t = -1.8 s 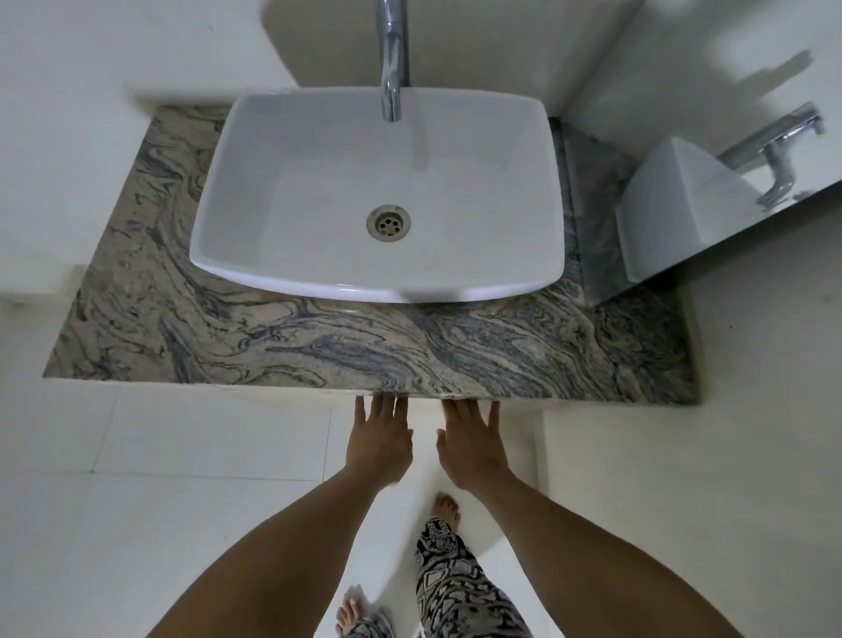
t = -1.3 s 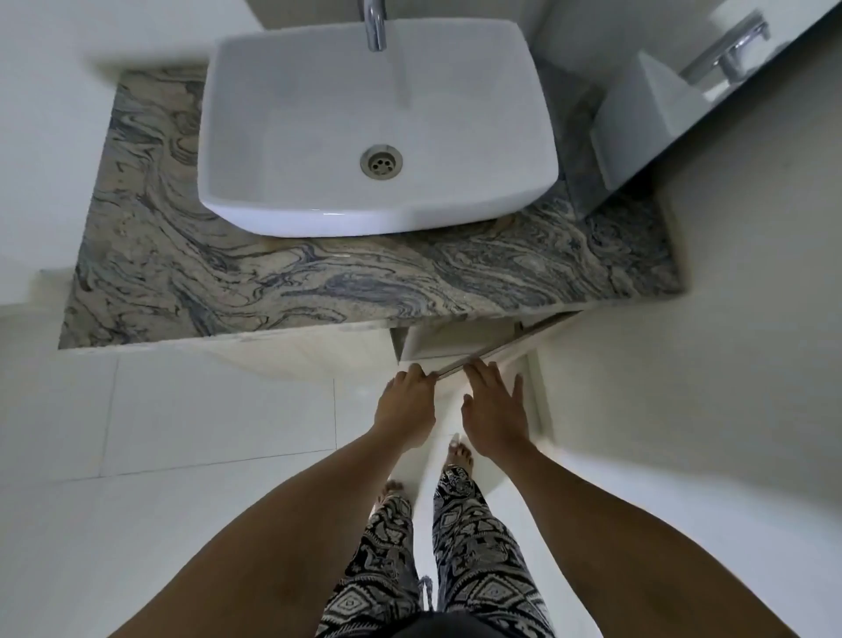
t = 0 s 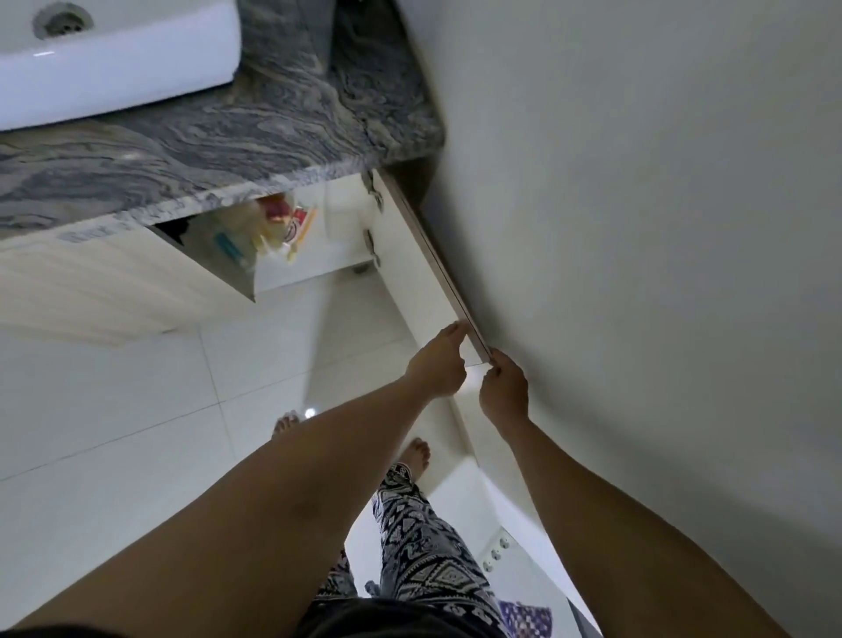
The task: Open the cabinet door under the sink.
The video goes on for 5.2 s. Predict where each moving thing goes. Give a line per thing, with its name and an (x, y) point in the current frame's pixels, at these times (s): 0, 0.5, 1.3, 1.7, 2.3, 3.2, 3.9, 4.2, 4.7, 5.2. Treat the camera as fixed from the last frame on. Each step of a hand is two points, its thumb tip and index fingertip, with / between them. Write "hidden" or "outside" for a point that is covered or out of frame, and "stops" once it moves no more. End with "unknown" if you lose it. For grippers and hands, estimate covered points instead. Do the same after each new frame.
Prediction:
light wood cabinet door: (428, 283) (421, 266) stops
light wood cabinet door: (112, 289) (112, 289) (112, 289) (99, 299) (87, 345) (40, 372) (35, 363) (36, 349) (137, 368) (137, 368)
left hand: (454, 358)/(465, 318) (329, 350)/(307, 314) (106, 304)/(46, 258) (95, 301)/(27, 265) (55, 389)/(38, 354) outside outside outside (66, 416)/(30, 391) (218, 355)/(189, 331)
right hand: (499, 371)/(491, 350) (398, 314)/(392, 291) (132, 279)/(124, 233) (132, 292)/(119, 242) (110, 379)/(101, 380) outside outside outside (191, 379)/(189, 340) (278, 335)/(280, 303)

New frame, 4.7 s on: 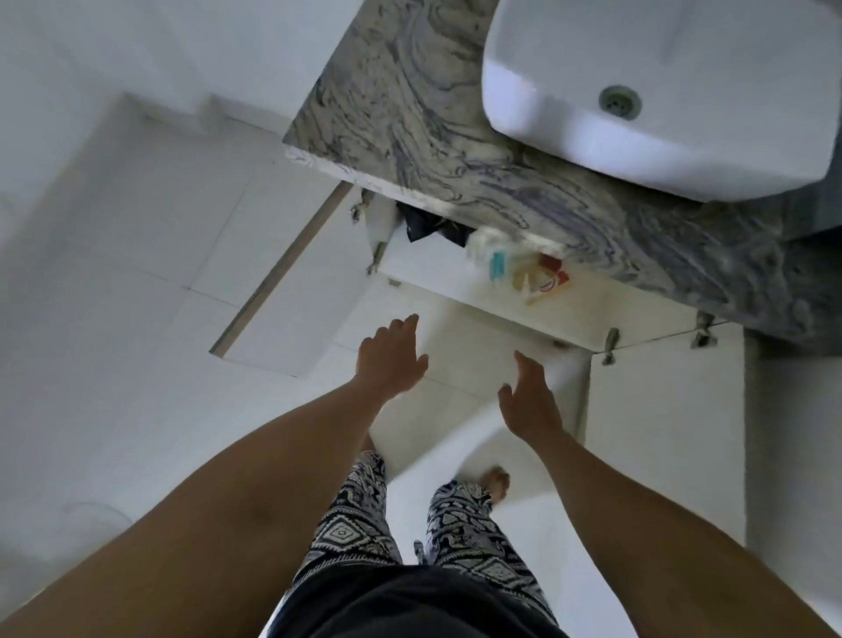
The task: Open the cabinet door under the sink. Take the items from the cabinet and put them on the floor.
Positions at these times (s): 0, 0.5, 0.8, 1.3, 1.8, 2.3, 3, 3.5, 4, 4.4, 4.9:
red and white toothpaste tube: (550, 283) (550, 283) (550, 283) (550, 283) (556, 286) (543, 303) (480, 357) (465, 357) hidden hidden hidden
yellow toothbrush: hidden (551, 292) (551, 292) (551, 292) (560, 292) (545, 320) (496, 355) (478, 365) stops
left hand: (426, 352)/(411, 316) (520, 375)/(505, 339) (501, 365)/(494, 339) (507, 335)/(506, 316) (541, 291)/(547, 283) (525, 312)/(531, 310) (469, 368)/(470, 359) (466, 369)/(461, 365) (548, 321)/(550, 313) (568, 319)/(564, 308) (554, 322)/(547, 320)
right hand: (506, 385)/(516, 352) (566, 391)/(576, 365) (534, 377)/(544, 357) (532, 332)/(540, 318) (550, 301)/(546, 292) (546, 320)/(547, 321) (491, 360)/(493, 358) (479, 363)/(484, 362) (574, 317)/(575, 315) (589, 320)/(590, 324) (585, 332)/(588, 330)

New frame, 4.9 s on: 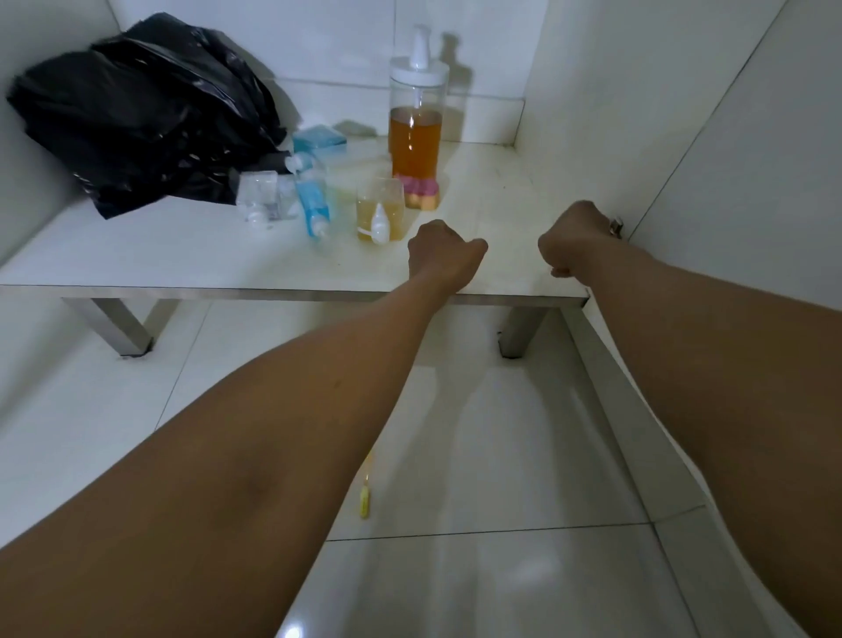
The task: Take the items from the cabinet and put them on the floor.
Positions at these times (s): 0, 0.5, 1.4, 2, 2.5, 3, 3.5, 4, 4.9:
clear plastic container: (507, 237) (465, 327) (432, 424) stops
small blue pump bottle: (313, 207) (313, 207) (313, 207) (313, 207) (313, 207) (319, 207) (327, 226) (396, 296) (490, 398)
yellow soap pump bottle: (380, 213) (380, 213) (380, 213) (380, 213) (380, 213) (375, 215) (384, 204) (460, 316) (531, 432)
left hand: (478, 245)/(463, 249) (424, 310)/(406, 304) (394, 416)/(375, 393) (316, 153)/(306, 157) (350, 254)/(336, 184) (321, 261)/(325, 217) (307, 236)/(327, 213) (400, 298)/(413, 268) (499, 389)/(503, 370)
right hand: (553, 250)/(555, 245) (517, 318)/(510, 318) (456, 417)/(471, 388) (425, 181)/(430, 177) (365, 232)/(381, 175) (350, 235)/(372, 192) (360, 219)/(379, 177) (440, 294)/(452, 286) (516, 431)/(545, 375)

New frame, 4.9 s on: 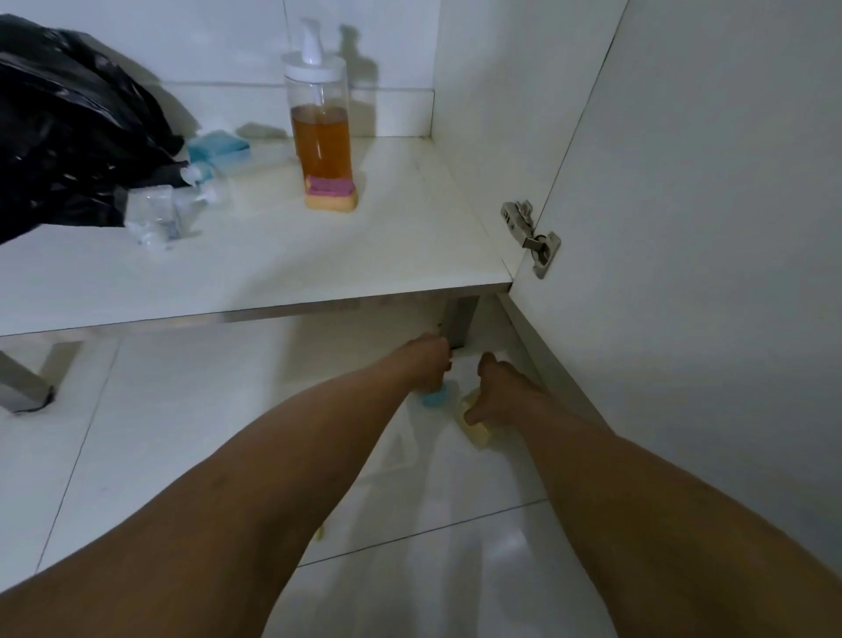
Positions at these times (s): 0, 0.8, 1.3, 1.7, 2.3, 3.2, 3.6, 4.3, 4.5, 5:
small clear pump bottle: (158, 214) (158, 214) (158, 214) (158, 214) (158, 214) (169, 217) (188, 230) (228, 387) (235, 378) (245, 391)
cream soap pump bottle: (259, 182) (259, 182) (259, 182) (259, 182) (259, 182) (219, 222) (251, 221) (306, 377) (287, 379) (289, 373)
left hand: (440, 382)/(443, 362) (419, 357)/(420, 320) (237, 250)/(221, 205) (149, 236)/(116, 205) (190, 230)/(146, 202) (149, 231)/(149, 198) (168, 244)/(163, 194) (240, 387)/(231, 352) (230, 379)/(224, 348) (239, 382)/(241, 363)
right hand: (460, 421)/(484, 360) (462, 356)/(474, 339) (322, 241)/(336, 219) (273, 240)/(285, 218) (231, 225)/(216, 151) (250, 240)/(200, 183) (280, 253)/(246, 175) (292, 392)/(306, 344) (274, 406)/(295, 359) (273, 393)/(298, 339)

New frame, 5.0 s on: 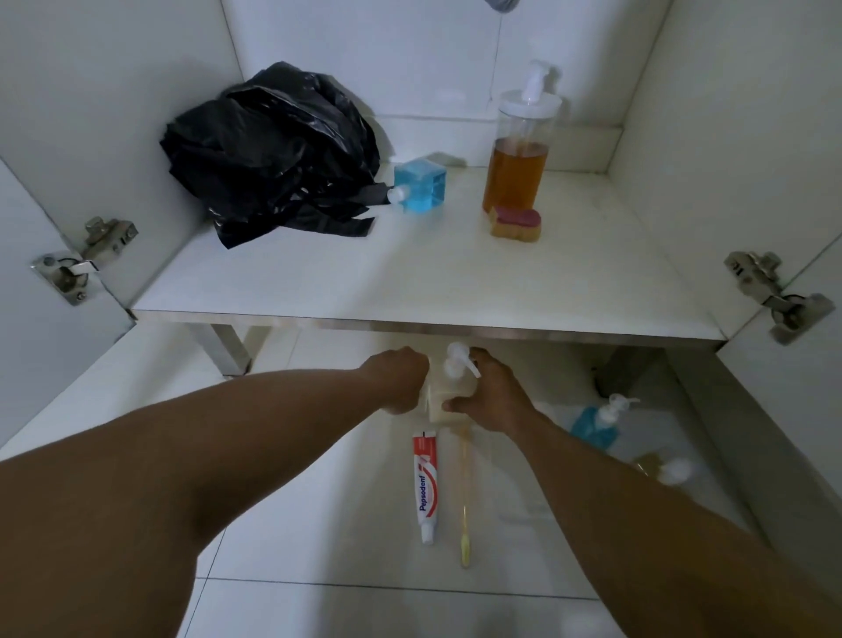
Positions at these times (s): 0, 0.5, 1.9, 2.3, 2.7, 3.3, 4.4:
square blue soap bottle: (418, 185) (418, 185) (418, 185) (414, 184) (413, 196) (530, 300) (612, 516)
pink and yellow sponge: (514, 222) (514, 222) (514, 222) (494, 225) (500, 236) (592, 318) (643, 583)
left hand: (410, 390)/(412, 372) (427, 401)/(424, 361) (414, 220)/(385, 174) (412, 198)/(393, 186) (400, 184)/(389, 173) (551, 257)/(532, 235) (626, 491)/(629, 470)
right hand: (440, 407)/(464, 359) (448, 399)/(485, 338) (489, 225)/(529, 192) (486, 229)/(505, 217) (486, 246)/(516, 214) (584, 325)/(589, 284) (642, 617)/(649, 556)

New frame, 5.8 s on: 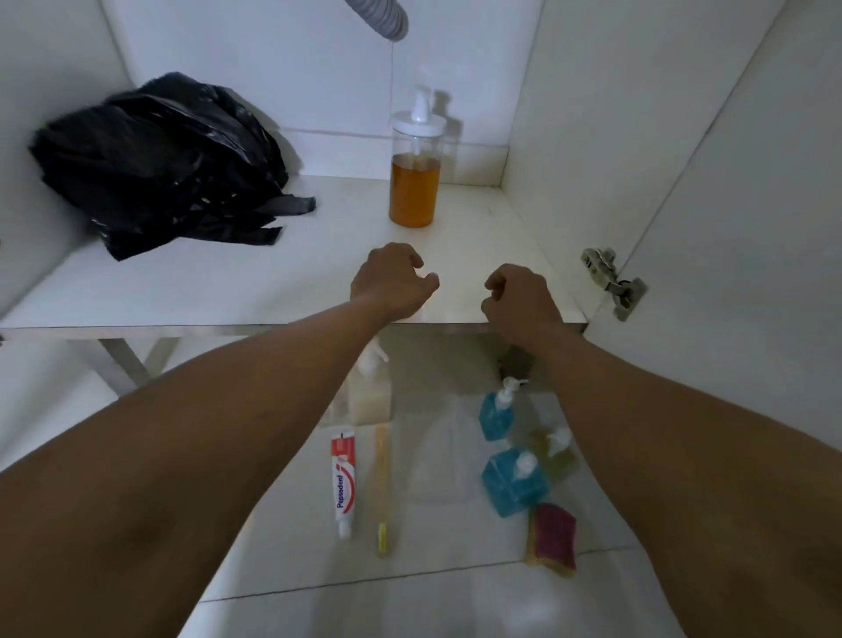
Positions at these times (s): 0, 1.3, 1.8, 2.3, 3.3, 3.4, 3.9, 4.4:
tall amber soap dispenser: (416, 170) (420, 190) (429, 273) (455, 443) (452, 481) (452, 485) (453, 496) (450, 489)
left hand: (437, 273)/(419, 261) (417, 240)/(385, 213) (427, 325)/(391, 265) (455, 500)/(422, 416) (451, 533)/(422, 457) (451, 539)/(421, 463) (437, 555)/(412, 467) (426, 540)/(413, 427)
right hand: (491, 302)/(486, 288) (406, 206)/(424, 199) (415, 300)/(445, 253) (457, 499)/(448, 426) (460, 539)/(441, 463) (461, 545)/(442, 466) (489, 537)/(459, 477) (484, 470)/(464, 448)

